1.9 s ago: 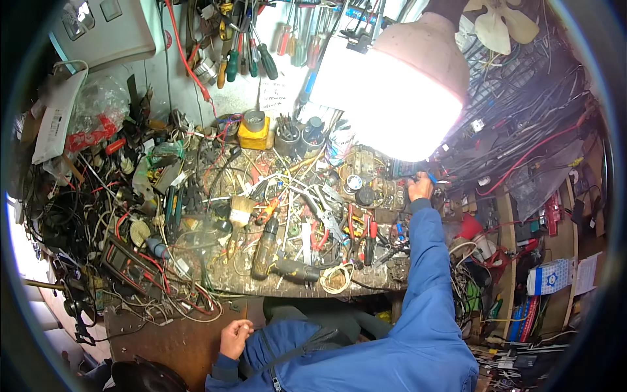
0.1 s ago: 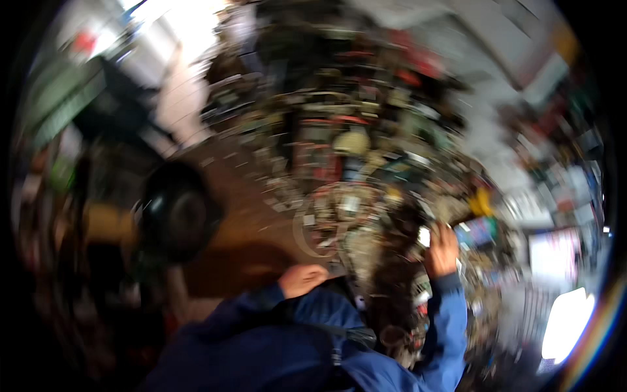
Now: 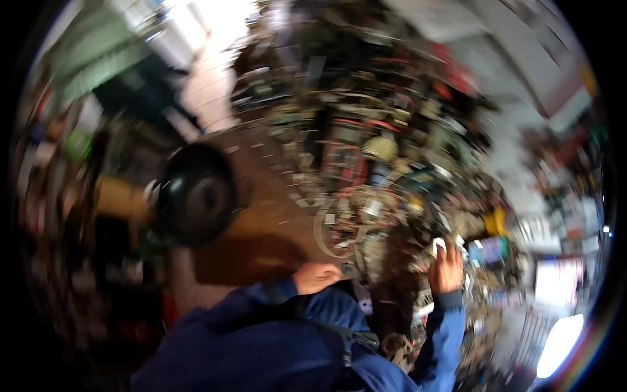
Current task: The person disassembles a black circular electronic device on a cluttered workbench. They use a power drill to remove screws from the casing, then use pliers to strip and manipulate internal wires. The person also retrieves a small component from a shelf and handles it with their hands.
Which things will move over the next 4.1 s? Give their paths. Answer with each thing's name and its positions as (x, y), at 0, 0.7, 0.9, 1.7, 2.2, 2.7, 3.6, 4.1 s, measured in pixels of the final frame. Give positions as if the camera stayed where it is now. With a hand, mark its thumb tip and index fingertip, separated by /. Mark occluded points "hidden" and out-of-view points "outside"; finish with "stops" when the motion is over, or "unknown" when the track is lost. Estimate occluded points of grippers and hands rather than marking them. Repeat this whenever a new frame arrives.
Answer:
black electric wok with red stripe: (194, 194) (194, 194) (194, 194) (194, 205) (217, 211) (242, 218) (227, 219) (227, 219)
left hand: (329, 269)/(331, 265) (176, 228)/(177, 222) (171, 206)/(168, 195) (196, 216)/(210, 212) (181, 210)/(197, 207) (198, 203)/(211, 205) (199, 222)/(203, 213) (282, 251)/(266, 254)
right hand: (427, 254)/(433, 234) (267, 234)/(260, 204) (226, 242)/(215, 211) (171, 195)/(180, 203) (270, 191)/(263, 195) (292, 221)/(287, 234) (341, 290)/(339, 289) (402, 339)/(399, 340)

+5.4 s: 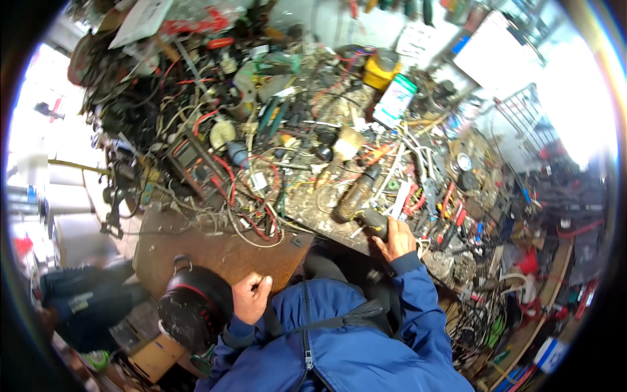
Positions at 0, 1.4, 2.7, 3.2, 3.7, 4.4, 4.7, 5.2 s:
beige power cord: hidden hidden (474, 346) (475, 342) (505, 339) (525, 374) (452, 354) (474, 320)
left hand: (268, 279)/(260, 289) (288, 294)/(285, 291) (312, 303)/(312, 298) (311, 307)/(308, 303) (313, 307)/(309, 303) (385, 301)/(393, 286) (406, 271)/(418, 285) (403, 253)/(409, 277)
right hand: (376, 239)/(390, 217) (327, 241)/(331, 228) (419, 311)/(436, 310) (476, 338)/(482, 343) (501, 340)/(499, 343) (495, 345)/(507, 341) (409, 315)/(417, 311) (495, 299)/(496, 298)

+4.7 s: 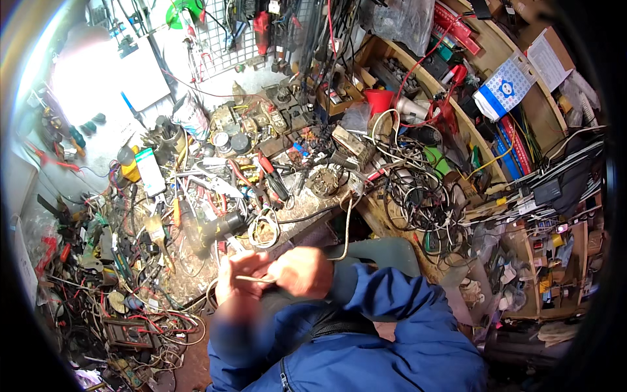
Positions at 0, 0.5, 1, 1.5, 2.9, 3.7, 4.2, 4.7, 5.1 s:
beige power cord: (338, 258) (314, 215) (260, 200) (284, 254) outside outside outside outside outside
left hand: (219, 259)/(249, 252) (217, 249)/(238, 257) (153, 249)/(167, 252) (106, 327)/(117, 339) outside/(232, 390) outside outside outside outside
right hand: (280, 274)/(275, 267) (360, 164)/(358, 162) (336, 168)/(344, 170) (417, 151)/(418, 156) (198, 370)/(200, 355) outside (250, 391)/(248, 386) (200, 325)/(192, 319) (185, 361)/(180, 355)

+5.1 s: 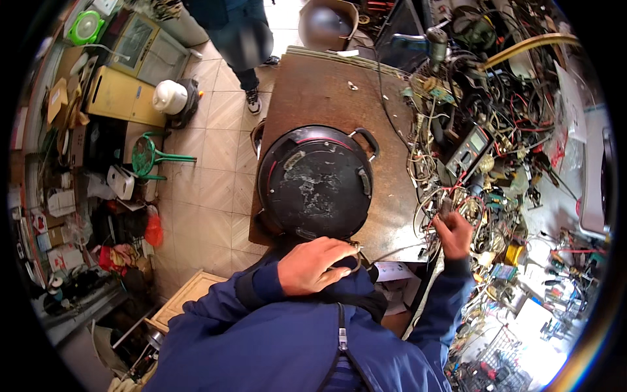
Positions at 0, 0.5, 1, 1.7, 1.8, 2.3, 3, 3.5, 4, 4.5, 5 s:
beige power cord: (392, 254) (313, 249) (327, 193) (314, 144) (317, 138) (326, 129) (337, 128) (335, 127) (330, 139) (324, 150) (331, 158)
left hand: (345, 271)/(355, 251) (297, 233)/(299, 195) (286, 217)/(295, 209) (275, 136)/(284, 134) (276, 141)/(285, 139) (278, 138)/(277, 138) (290, 141)/(293, 139) (293, 146)/(295, 147) (259, 146)/(265, 151) (300, 254)/(297, 248) (371, 284)/(376, 278)
right hand: (433, 222)/(441, 226) (341, 216)/(337, 208) (354, 211)/(361, 188) (352, 218)/(362, 205) (353, 217)/(362, 204) (359, 214)/(368, 203) (363, 208)/(382, 202) (368, 204)/(388, 194) (397, 222)/(399, 214) (325, 253)/(328, 239) (452, 258)/(444, 239)

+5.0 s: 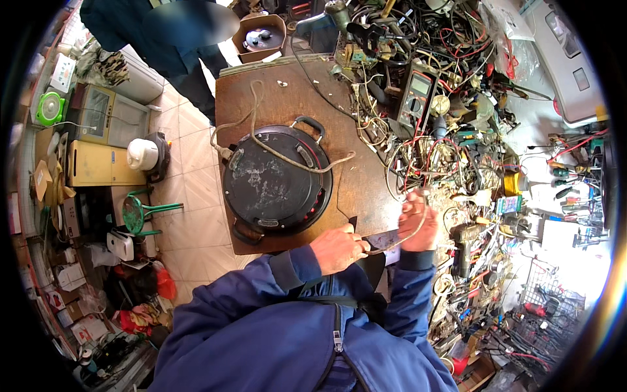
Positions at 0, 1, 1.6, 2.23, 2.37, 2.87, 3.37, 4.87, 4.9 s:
beige power cord: (274, 151) (336, 82) (311, 58) (309, 81) (309, 89) (310, 101) (301, 111) (282, 138) (282, 138)
left hand: (358, 259)/(362, 251) (306, 98)/(303, 96) (404, 154)/(410, 118) (379, 145)/(359, 116) (302, 162)/(295, 142) (271, 299)/(275, 301) (298, 296)/(301, 300) (253, 242)/(246, 240) (252, 242)/(244, 241)
right hand: (434, 204)/(417, 189) (491, 170)/(484, 129) (415, 148)/(394, 169) (392, 121)/(395, 113) (386, 100)/(390, 98) (374, 75)/(382, 74) (377, 68)/(383, 67) (322, 220)/(328, 206) (323, 220)/(330, 206)

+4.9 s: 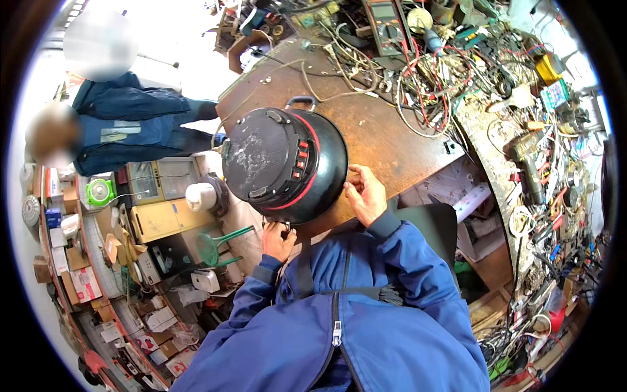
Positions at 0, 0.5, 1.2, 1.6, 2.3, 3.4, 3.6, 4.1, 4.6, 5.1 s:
black electric wok with red stripe: (284, 166) (249, 180) (188, 202) (182, 208) (181, 208) (183, 219) (185, 219) (252, 197) (219, 190) (202, 155)
left hand: (294, 231)/(286, 231) (283, 262)/(275, 266) (298, 269)/(298, 278) (291, 270)/(297, 282) (302, 270)/(301, 282) (303, 268)/(301, 279) (305, 268)/(302, 279) (300, 267)/(301, 278) (296, 264)/(298, 276) (271, 228)/(267, 234)
right hand: (346, 184)/(349, 167) (297, 175)/(291, 150) (258, 153)/(219, 139) (265, 160)/(221, 151) (256, 164)/(213, 144) (252, 190)/(208, 180) (253, 193)/(210, 182) (268, 130)/(247, 108) (335, 111)/(341, 123) (301, 88)/(295, 91)

